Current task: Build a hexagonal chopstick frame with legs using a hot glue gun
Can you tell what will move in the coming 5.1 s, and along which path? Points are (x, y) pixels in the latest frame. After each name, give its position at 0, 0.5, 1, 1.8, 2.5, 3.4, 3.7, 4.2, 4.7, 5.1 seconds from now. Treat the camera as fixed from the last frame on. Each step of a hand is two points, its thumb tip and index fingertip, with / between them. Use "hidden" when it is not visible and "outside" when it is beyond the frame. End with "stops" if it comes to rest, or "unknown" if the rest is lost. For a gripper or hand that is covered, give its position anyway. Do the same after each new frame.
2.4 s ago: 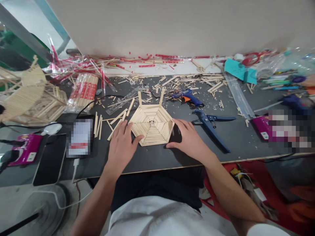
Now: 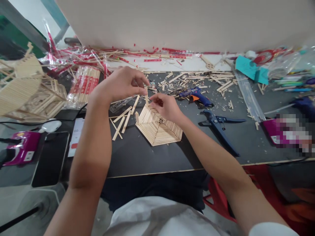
blue hot glue gun with orange trigger: (199, 96) (199, 96) (199, 96) (199, 96) (195, 94) (194, 86) (193, 87) (191, 88) stops
short chopstick leg piece: (119, 129) (119, 129) (119, 129) (119, 129) (119, 129) (123, 118) (124, 115) (129, 127) (134, 139) (138, 150)
left hand: (147, 92)/(146, 88) (152, 91)/(152, 91) (148, 92)/(149, 91) (147, 93)/(147, 91) (132, 84)/(130, 81) (130, 119)/(123, 122) (124, 117)/(118, 123) unknown
right hand: (151, 103)/(150, 101) (150, 104)/(149, 106) (150, 104)/(149, 106) (150, 104)/(148, 106) (188, 101)/(197, 97) (191, 98)/(193, 93) (193, 99)/(192, 93) (194, 98)/(190, 90) stops

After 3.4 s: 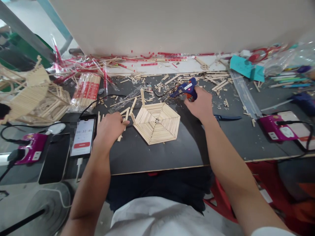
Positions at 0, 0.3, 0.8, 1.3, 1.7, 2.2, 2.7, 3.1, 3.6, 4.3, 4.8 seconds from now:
blue hot glue gun with orange trigger: (188, 87) (187, 88) (185, 89) (185, 89) (184, 89) (185, 89) (191, 87) (191, 93) (194, 97) stops
short chopstick leg piece: (121, 119) (122, 116) (126, 127) (130, 139) (134, 149) (141, 130) (154, 127) (158, 117) (164, 112) (176, 96) (168, 95)
right hand: (186, 98)/(188, 94) (188, 99)/(186, 93) (188, 99)/(185, 91) (188, 98)/(184, 90) (189, 98)/(184, 90) (190, 99)/(185, 90) (188, 98)/(191, 92) (184, 93)/(187, 91) (166, 101)/(162, 107) (175, 89)/(177, 86) (167, 89)/(168, 85)

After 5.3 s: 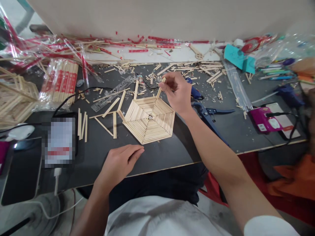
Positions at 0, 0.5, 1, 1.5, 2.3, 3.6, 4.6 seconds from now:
left hand: (142, 150)/(142, 150) (141, 150)/(142, 150) (140, 154)/(141, 153) (85, 98)/(90, 104) (140, 87)/(134, 92) (130, 92)/(130, 95) (129, 97)/(128, 97)
right hand: (160, 83)/(160, 79) (159, 84)/(160, 80) (159, 85)/(160, 80) (168, 77)/(168, 70) (144, 110)/(142, 113) (130, 85)/(133, 87) (127, 86)/(131, 91)

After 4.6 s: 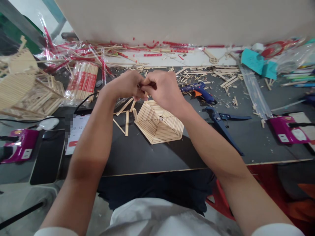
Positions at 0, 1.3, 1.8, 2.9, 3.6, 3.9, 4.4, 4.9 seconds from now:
left hand: (143, 98)/(141, 97) (143, 99)/(139, 99) (139, 99)/(142, 103) (141, 100)/(143, 103) (143, 101)/(144, 102) (140, 98)/(143, 99) (147, 88)/(149, 87) (147, 87)/(147, 86)
right hand: (142, 87)/(146, 92) (144, 91)/(145, 88) (145, 99)/(148, 103) (146, 98)/(147, 102) (147, 99)/(149, 102) (145, 99)/(147, 102) (145, 99)/(146, 102) (200, 91)/(205, 89)

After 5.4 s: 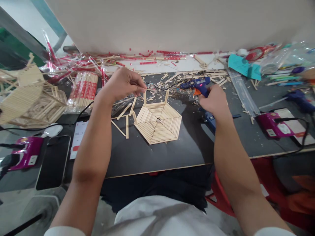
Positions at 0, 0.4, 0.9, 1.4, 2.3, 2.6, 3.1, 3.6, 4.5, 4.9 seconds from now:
blue hot glue gun with orange trigger: (201, 85) (210, 78) (195, 89) (201, 93) (197, 90) (196, 89) (200, 90) stops
right hand: (199, 98)/(202, 93) (199, 90)/(201, 84) (192, 92)/(198, 83) (169, 90)/(164, 92) (178, 86)/(175, 77) (195, 92)/(201, 86) (179, 93)/(171, 87) (178, 95)/(167, 88) stops

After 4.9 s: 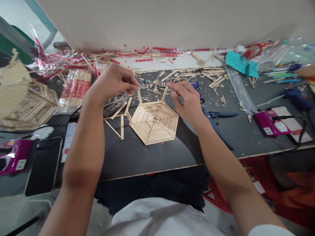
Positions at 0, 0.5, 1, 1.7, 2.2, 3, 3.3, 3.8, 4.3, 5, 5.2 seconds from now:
blue hot glue gun with orange trigger: (196, 88) (196, 88) (193, 89) (194, 85) (194, 81) (190, 71) (169, 76) (158, 84) (155, 86) (158, 84) (162, 76)
right hand: (174, 93)/(164, 85) (174, 93)/(165, 83) (189, 95)/(198, 90) unknown

